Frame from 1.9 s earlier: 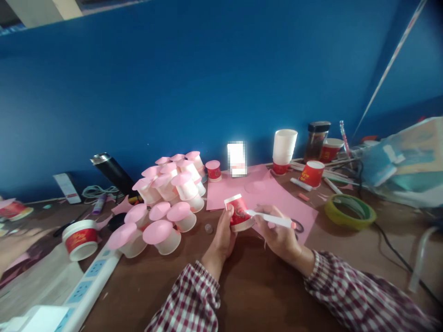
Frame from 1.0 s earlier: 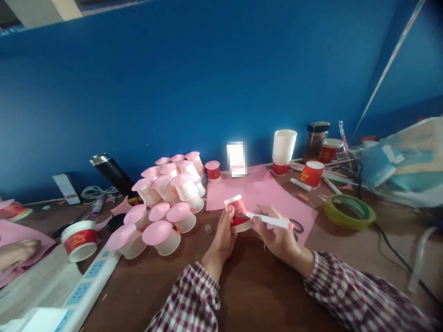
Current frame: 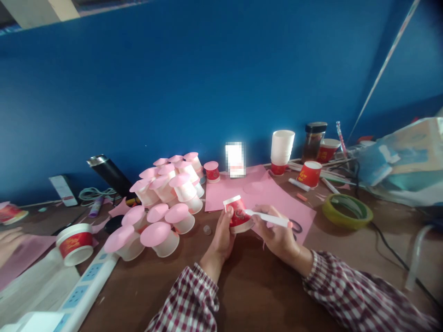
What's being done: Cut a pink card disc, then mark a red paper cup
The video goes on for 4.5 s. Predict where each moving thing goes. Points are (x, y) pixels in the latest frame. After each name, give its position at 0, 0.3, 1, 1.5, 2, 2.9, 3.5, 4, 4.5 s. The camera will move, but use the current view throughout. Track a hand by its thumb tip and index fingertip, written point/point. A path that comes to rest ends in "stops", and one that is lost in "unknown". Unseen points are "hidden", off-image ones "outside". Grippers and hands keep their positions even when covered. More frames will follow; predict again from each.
white marker with orange end: (269, 218) (269, 219) (267, 225) (267, 224) (267, 222) (267, 224) (268, 224) (267, 225) (264, 225)

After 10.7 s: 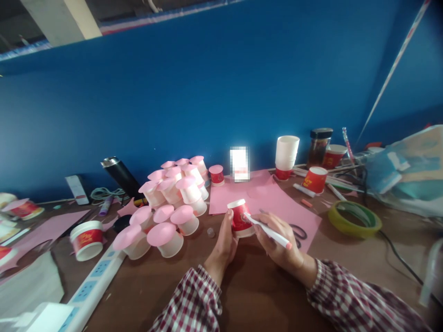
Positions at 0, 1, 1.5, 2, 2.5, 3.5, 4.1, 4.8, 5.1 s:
left hand: (232, 211)/(240, 211) (233, 211)/(243, 209) (234, 212)/(243, 210) (230, 210)/(239, 209) (226, 208)/(237, 207) (223, 205)/(238, 209) (228, 205)/(239, 210) stops
right hand: (257, 227)/(252, 220) (257, 226)/(251, 219) (256, 226)/(251, 220) (261, 223)/(256, 221) (262, 225)/(256, 220) (262, 228)/(260, 227) (256, 233)/(251, 229) stops

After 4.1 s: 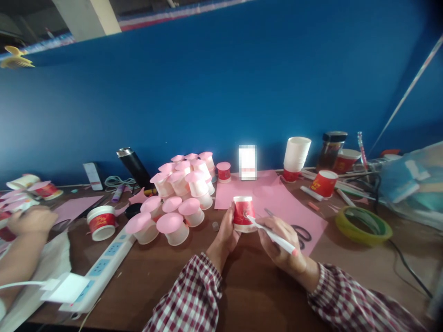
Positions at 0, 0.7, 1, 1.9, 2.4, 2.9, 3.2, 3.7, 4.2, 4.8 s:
red paper cup with white strip: (244, 213) (245, 215) (244, 215) (253, 219) (247, 213) (249, 217) stops
left hand: (235, 201)/(245, 206) (238, 204)/(245, 201) (237, 203)/(247, 205) (241, 212)/(242, 207) (237, 211)/(237, 206) (239, 210)/(241, 206) (241, 209)/(244, 207) stops
right hand: (262, 229)/(257, 225) (262, 229)/(256, 222) (262, 228)/(256, 222) (260, 228)/(256, 222) (264, 224)/(259, 216) (260, 227)/(255, 218) stops

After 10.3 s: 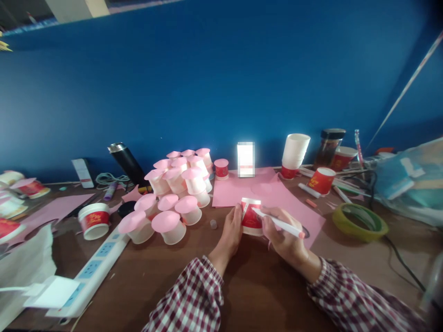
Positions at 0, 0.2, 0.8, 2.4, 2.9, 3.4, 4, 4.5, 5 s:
red paper cup with white strip: (252, 217) (252, 217) (251, 216) (251, 216) (248, 213) (245, 211) (241, 208) (247, 203) (247, 203)
white marker with orange end: (280, 223) (280, 223) (281, 225) (277, 228) (279, 226) (287, 211) (267, 214) (274, 211) (272, 210)
right hand: (266, 217)/(262, 214) (266, 218)/(262, 214) (266, 219)/(262, 217) (263, 222)/(259, 218) (265, 220)/(260, 216) (276, 203)/(273, 194) (261, 216)/(257, 201) (265, 209)/(262, 196) (264, 209)/(259, 198)

